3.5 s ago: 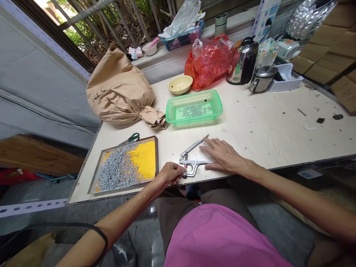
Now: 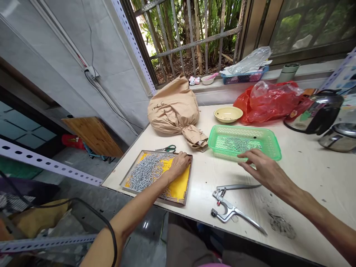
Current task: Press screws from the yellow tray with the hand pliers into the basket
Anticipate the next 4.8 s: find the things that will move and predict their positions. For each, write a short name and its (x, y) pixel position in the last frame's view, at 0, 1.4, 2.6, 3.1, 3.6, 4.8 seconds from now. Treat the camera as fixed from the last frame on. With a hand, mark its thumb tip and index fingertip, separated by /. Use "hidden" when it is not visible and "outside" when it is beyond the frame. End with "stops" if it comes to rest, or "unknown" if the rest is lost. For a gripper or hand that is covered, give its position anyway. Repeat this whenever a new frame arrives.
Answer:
silver hand press pliers: (231, 205) (232, 199) (231, 199) (245, 202) (245, 200) (233, 196)
left hand: (189, 161)/(190, 162) (225, 204)/(216, 207) (220, 200)/(215, 202) (242, 212)/(246, 191) (247, 207)/(242, 201) (246, 245)/(246, 238)
right hand: (241, 162)/(238, 158) (253, 216)/(252, 219) (247, 211)/(243, 195) (252, 218)/(249, 194) (254, 208)/(254, 207) (211, 203)/(213, 206)

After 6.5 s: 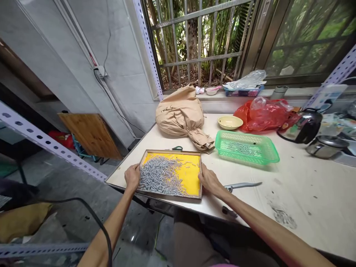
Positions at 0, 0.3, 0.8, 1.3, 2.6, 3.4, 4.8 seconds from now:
silver hand press pliers: (233, 199) (233, 199) (236, 199) (237, 197) (233, 195) (249, 198) (238, 195)
small silver screw: hidden hidden hidden (222, 185) (229, 201) hidden hidden
right hand: (202, 175)/(198, 167) (202, 175)/(198, 170) (235, 185)/(229, 176) (263, 214)/(255, 208) (252, 208)/(248, 185) (262, 210)/(259, 196) (229, 201)/(229, 206)

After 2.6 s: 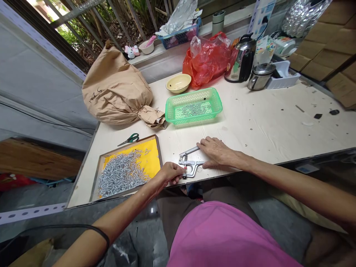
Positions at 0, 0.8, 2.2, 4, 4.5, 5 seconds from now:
silver hand press pliers: (192, 161) (204, 158) (195, 160) (189, 165) (191, 164) (193, 163)
left hand: (190, 170)/(182, 176) (204, 166)/(202, 151) (222, 180)/(217, 165) (153, 162)/(158, 160) (163, 158)/(168, 158) (155, 156)/(156, 155)
right hand: (204, 167)/(199, 149) (210, 165)/(208, 154) (185, 171)/(187, 174) unknown

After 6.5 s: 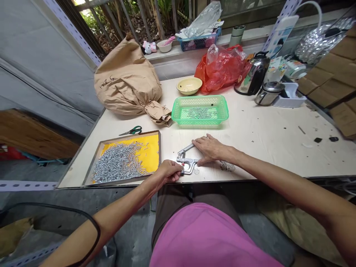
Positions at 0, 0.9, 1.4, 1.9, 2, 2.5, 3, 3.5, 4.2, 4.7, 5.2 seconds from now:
silver hand press pliers: (190, 159) (198, 158) (200, 158) (188, 160) (187, 160) (185, 158) (184, 165) (183, 164) (189, 156) stops
small silver screw: (182, 169) hidden hidden (178, 169) (178, 169) (184, 137) (191, 102) hidden hidden hidden hidden
small silver screw: hidden hidden hidden hidden hidden hidden hidden hidden (161, 154) (179, 163) (181, 166)
left hand: (187, 168)/(182, 173) (196, 166)/(197, 152) (199, 162)/(197, 161) (211, 177)/(209, 163) (214, 181)/(212, 166) (216, 184)/(211, 166) (167, 163)/(170, 158) (145, 145)/(146, 148) (160, 157)/(159, 157) (181, 162)/(178, 164) (186, 164)/(180, 168)
right hand: (198, 166)/(191, 143) (204, 169)/(198, 149) (202, 161)/(205, 160) (203, 150)/(201, 144) (199, 148)/(200, 146) (177, 168)/(179, 170) (192, 103)/(192, 101) (194, 168)/(189, 162) (203, 161)/(198, 162) stops

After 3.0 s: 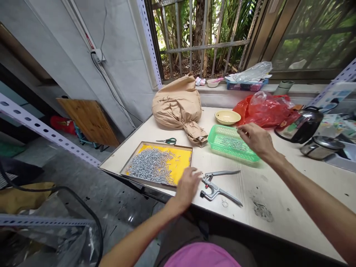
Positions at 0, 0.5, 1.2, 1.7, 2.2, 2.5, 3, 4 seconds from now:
silver hand press pliers: (217, 187) (215, 185) (221, 179) (221, 182) (221, 180) (221, 180) (220, 181) (218, 183)
small silver screw: hidden hidden (192, 167) (207, 183) (208, 187) (207, 187) (207, 188) (207, 191)
left hand: (200, 178)/(202, 174) (179, 154)/(178, 157) (193, 169)/(192, 169) (213, 182)/(209, 184) (218, 187)/(209, 189) (215, 187)/(210, 188) (213, 190)/(209, 191) (216, 194)/(208, 193)
right hand: (240, 131)/(238, 129) (227, 194)/(221, 186) (236, 191)/(229, 190) (238, 192)/(230, 190) (237, 192)/(230, 189) (237, 192)/(230, 189) (236, 191)/(230, 189) (230, 194)/(230, 173)

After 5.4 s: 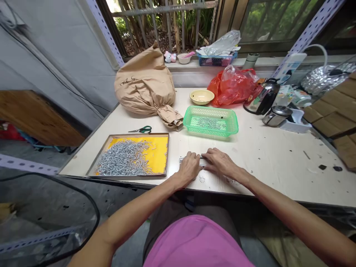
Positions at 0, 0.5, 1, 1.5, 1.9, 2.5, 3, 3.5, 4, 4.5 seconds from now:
silver hand press pliers: (200, 161) (193, 165) (193, 164) (193, 170) (194, 168) (193, 166) stops
small silver screw: hidden hidden hidden hidden hidden hidden hidden hidden (160, 154) (184, 171)
left hand: (202, 167)/(200, 160) (225, 190)/(221, 175) unknown
right hand: (206, 167)/(204, 159) (202, 152)/(203, 153) (182, 167)/(183, 169) (205, 140)/(202, 135) (206, 170)/(203, 170) (204, 173)/(200, 174) stops

